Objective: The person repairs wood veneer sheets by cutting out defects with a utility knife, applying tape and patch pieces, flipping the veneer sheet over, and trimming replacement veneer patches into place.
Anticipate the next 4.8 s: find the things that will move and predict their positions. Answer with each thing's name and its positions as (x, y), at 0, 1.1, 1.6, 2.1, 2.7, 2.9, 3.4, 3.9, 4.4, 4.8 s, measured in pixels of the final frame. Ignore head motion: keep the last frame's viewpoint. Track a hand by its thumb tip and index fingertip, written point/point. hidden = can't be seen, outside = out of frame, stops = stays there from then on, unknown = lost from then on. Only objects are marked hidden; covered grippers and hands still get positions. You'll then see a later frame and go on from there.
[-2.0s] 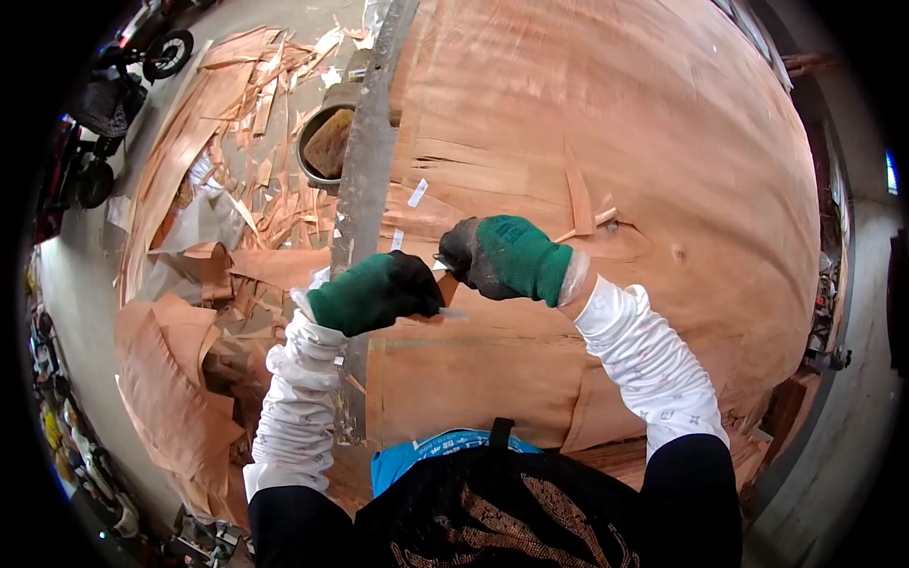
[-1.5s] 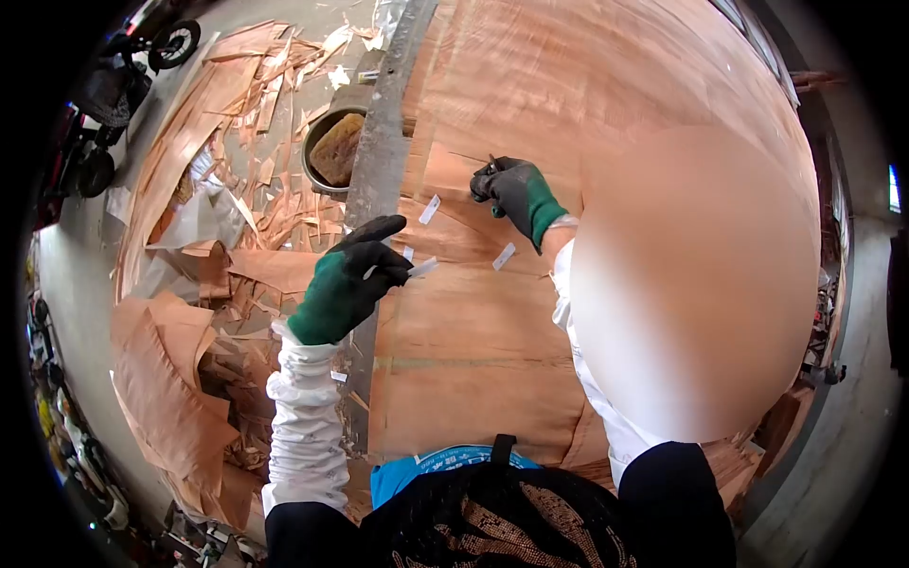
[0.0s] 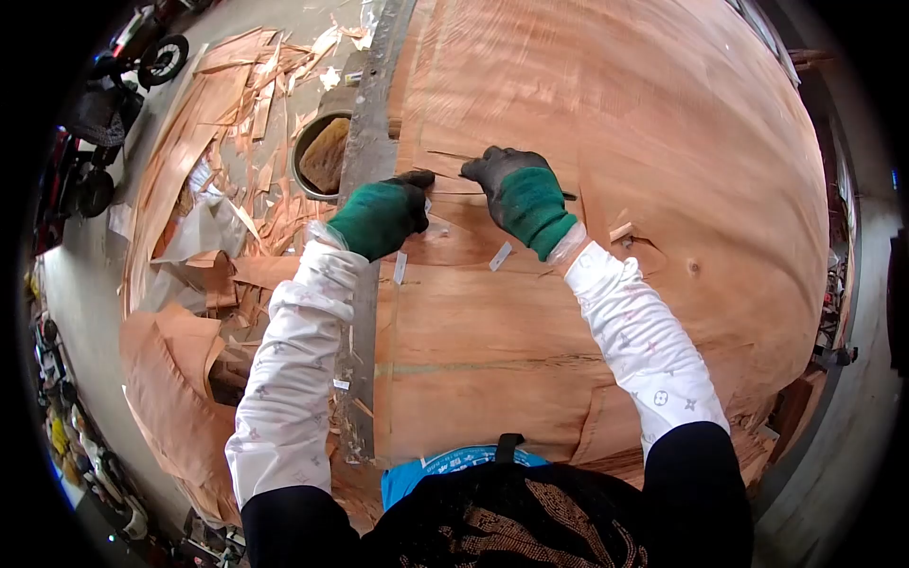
black utility knife: (565, 196) (558, 131) (549, 216) (542, 218) (524, 203) (524, 205) (509, 219) (536, 184) (606, 295) (639, 362)
small veneer patch: (449, 173) (471, 175) (471, 175) hidden hidden hidden hidden hidden hidden hidden
short white tape strip: (438, 227) (426, 210) (426, 206) (428, 158) (418, 185) (414, 193) (427, 178) (417, 189) stops
left hand: (414, 220)/(417, 217) (411, 215)/(416, 201) (414, 217)/(415, 205) (414, 172)/(412, 166) (423, 174)/(421, 178) (372, 171)/(370, 175) (375, 264)/(378, 237) (333, 287)/(320, 267) (309, 310)/(305, 305) (305, 367)/(311, 352)
right hand: (498, 188)/(478, 175) (497, 161)/(488, 157) (473, 208)/(459, 184) (465, 210)/(460, 187) (447, 194)/(436, 174) (448, 204)/(429, 179) (426, 228)/(406, 209) (465, 182)/(445, 161) (537, 236)/(527, 214) (559, 397)/(552, 379)

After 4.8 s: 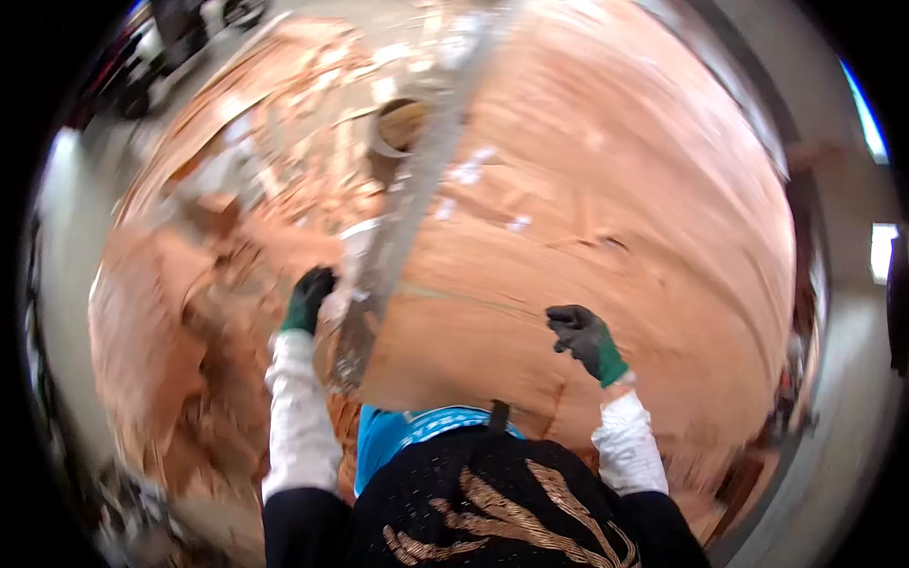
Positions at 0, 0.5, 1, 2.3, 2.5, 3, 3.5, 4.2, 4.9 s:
black utility knife: (615, 338) (631, 407) hidden hidden hidden (695, 357) (678, 350) (676, 279) (665, 301)
thin curled veneer scrap: (607, 231) (607, 231) (607, 231) (606, 231) (612, 248) (642, 351) (661, 349) hidden hidden
left hand: (325, 278)/(331, 271) (500, 311)/(503, 288) (601, 250)/(588, 229) (594, 234)/(592, 225) (603, 259)/(602, 262) (633, 365)/(621, 360) (664, 352)/(659, 351) (659, 311)/(661, 308) (657, 303)/(655, 300)
right hand: (558, 328)/(553, 314) (623, 406)/(625, 397) (578, 504)/(574, 500) (539, 440)/(539, 427) (580, 413)/(587, 394) (686, 364)/(679, 352) (675, 353)/(672, 354) (664, 273)/(660, 283) (671, 286)/(669, 281)

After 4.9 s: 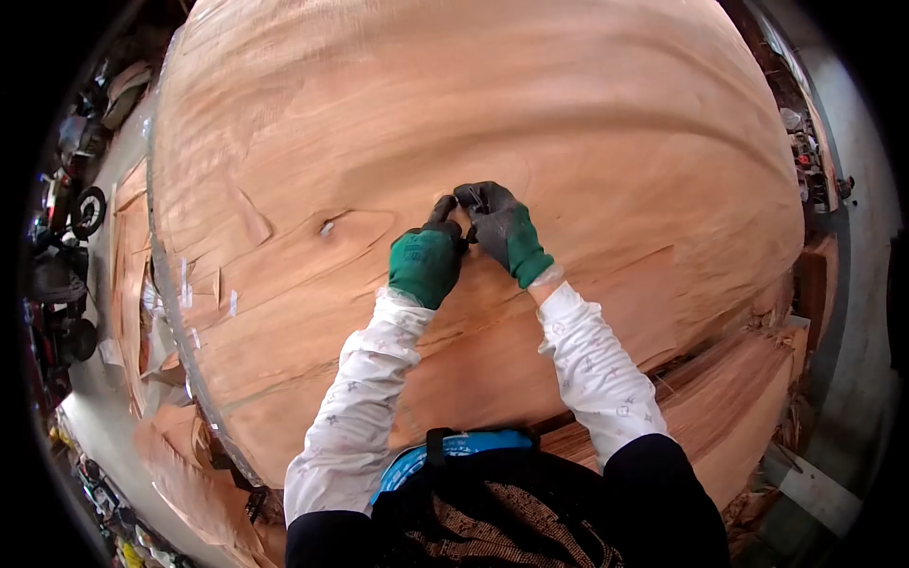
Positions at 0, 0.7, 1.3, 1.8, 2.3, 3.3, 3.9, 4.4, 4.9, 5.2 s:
black utility knife: (473, 233) (494, 252) (393, 279) (313, 304) (339, 298) (356, 248) (392, 163) (420, 219) stops
pointed veneer strip: (251, 214) (251, 214) (251, 214) (251, 214) (224, 239) (250, 331) (258, 354) stops
small tapered veneer patch: hidden hidden hidden hidden hidden (337, 270) (310, 226) (318, 228) stops
left hand: (460, 247)/(452, 246) (258, 484)/(236, 472) (250, 240)/(245, 236) (248, 253)/(217, 258) (226, 273)/(228, 265) (261, 348)/(249, 341) (331, 269)/(307, 239) (336, 268)/(308, 240) (334, 269)/(303, 242) (341, 268)/(306, 242)
right hand: (468, 203)/(464, 196) (454, 199)/(443, 190) (353, 338)/(342, 328) (299, 321)/(294, 309) (325, 320)/(317, 300) (353, 274)/(361, 270) (328, 219)/(332, 210) (357, 233)/(336, 220) (348, 244)/(335, 219) (354, 246)/(332, 218)

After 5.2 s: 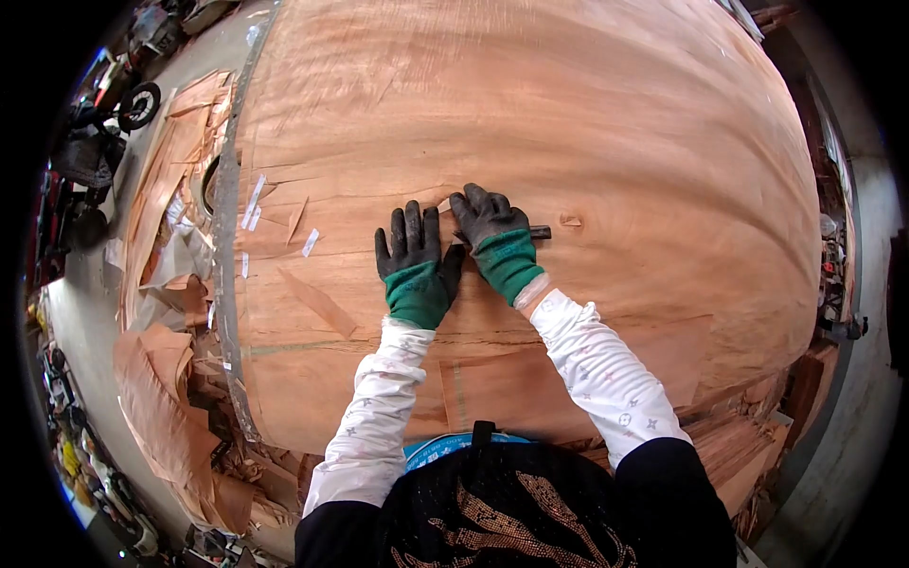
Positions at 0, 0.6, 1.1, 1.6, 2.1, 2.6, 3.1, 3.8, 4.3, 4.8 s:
black utility knife: (538, 233) (536, 236) (532, 238) hidden hidden hidden (542, 231) (536, 224) (539, 225) (643, 279)
long white perforated tape strip: hidden hidden (182, 348) (212, 316) (220, 366) (302, 331) (428, 282) (424, 303) (382, 227) (503, 268)
left hand: (456, 246)/(430, 209) (460, 249)/(431, 208) (251, 331)/(241, 319) (209, 332)/(228, 333) (199, 353)/(213, 367) (216, 385)/(224, 389) (445, 225)/(444, 206) (446, 234)/(433, 216) (427, 240)/(419, 238) (574, 232)/(565, 225)
right hand: (469, 230)/(459, 196) (466, 235)/(456, 205) (466, 231)/(449, 205) (478, 232)/(448, 205) (473, 231)/(444, 204) (465, 227)/(451, 210) (471, 220)/(456, 206) (460, 237)/(443, 214) (466, 228)/(460, 210) (591, 257)/(594, 226)

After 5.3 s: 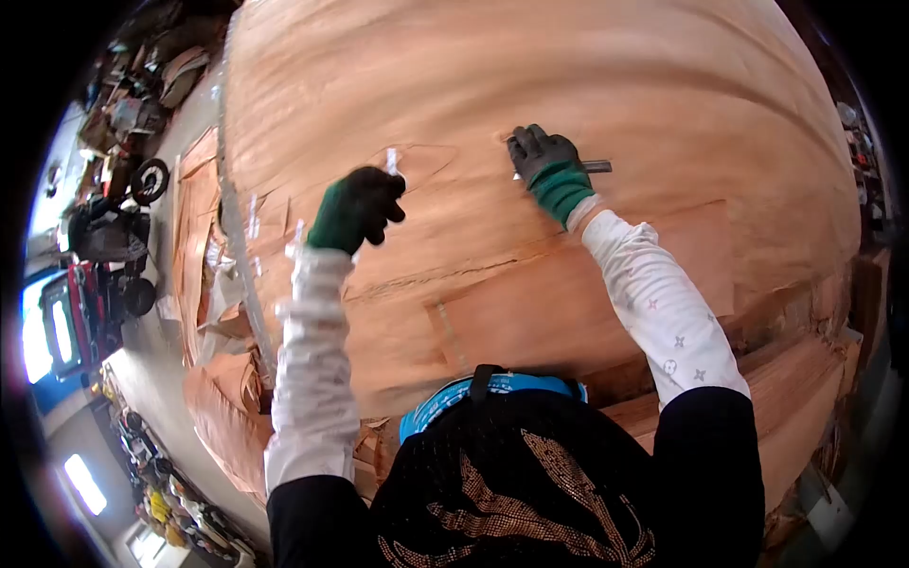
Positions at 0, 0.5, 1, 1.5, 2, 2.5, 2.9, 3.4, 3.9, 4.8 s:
black utility knife: (594, 166) (588, 294) hidden hidden hidden hidden hidden (531, 382) (571, 330) (568, 347)
large rectangular veneer piece: (582, 301) (584, 304) (583, 318) (572, 341) (438, 333) (385, 327) (350, 321) (371, 252) (343, 268) (366, 246)
long white perforated tape strip: (503, 369) (500, 562) (483, 564) (437, 562) stops
left hand: (392, 187)/(400, 189) outside outside (322, 298)/(320, 266) (223, 367)/(208, 357) (318, 393)/(298, 373) (290, 377)/(267, 359) (280, 342)/(264, 318) (223, 329)/(223, 316) (263, 345)/(266, 334)
right hand: (527, 160)/(514, 139) (510, 292)/(498, 270) (521, 302)/(513, 297) (498, 365)/(485, 356) (351, 299)/(353, 294) (302, 292)/(307, 283) (256, 247)/(255, 235) (471, 339)/(473, 315) (480, 272)/(474, 258) (505, 305)/(502, 285)

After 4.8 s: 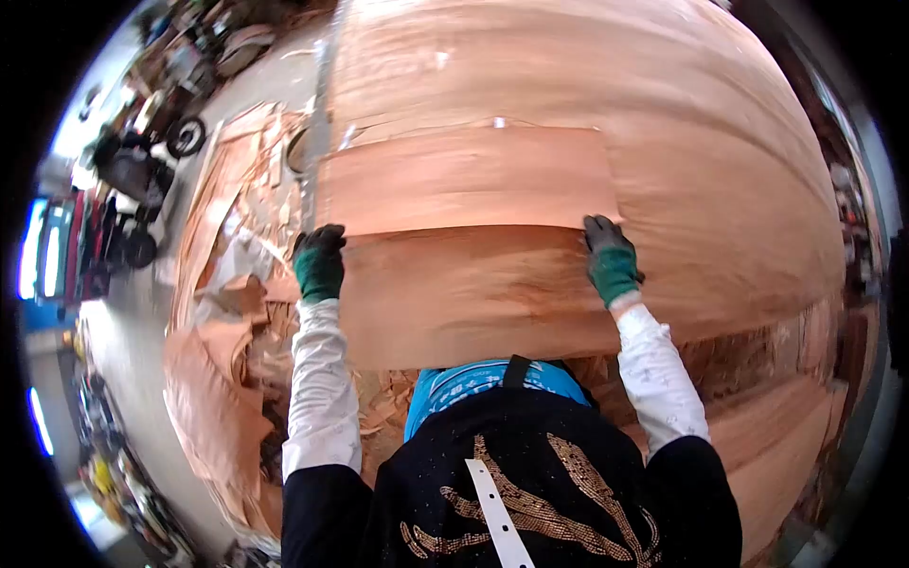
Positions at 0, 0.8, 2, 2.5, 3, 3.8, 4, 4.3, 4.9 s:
black utility knife: (638, 277) hidden hidden (629, 284) (539, 271) (385, 254) (415, 239) (436, 228) (518, 219)
large rectangular veneer piece: (469, 179) (435, 192) (467, 185) (503, 185) (462, 186) (426, 185) (432, 184) (441, 182) (480, 186)
left hand: (332, 245)/(342, 232) (413, 250)/(388, 230) (373, 257)/(360, 245) (366, 258)/(360, 244) (351, 248)/(356, 244) (336, 251)/(350, 239) (337, 252)/(352, 239) (344, 250)/(353, 239) (374, 246)/(350, 241)
right hand: (589, 238)/(587, 223) (588, 243)/(586, 222) (589, 236)/(589, 222) (588, 243)/(599, 217) (518, 239)/(508, 232) (342, 271)/(336, 271) (368, 260)/(364, 261) (395, 256)/(384, 252) (470, 235)/(462, 234)

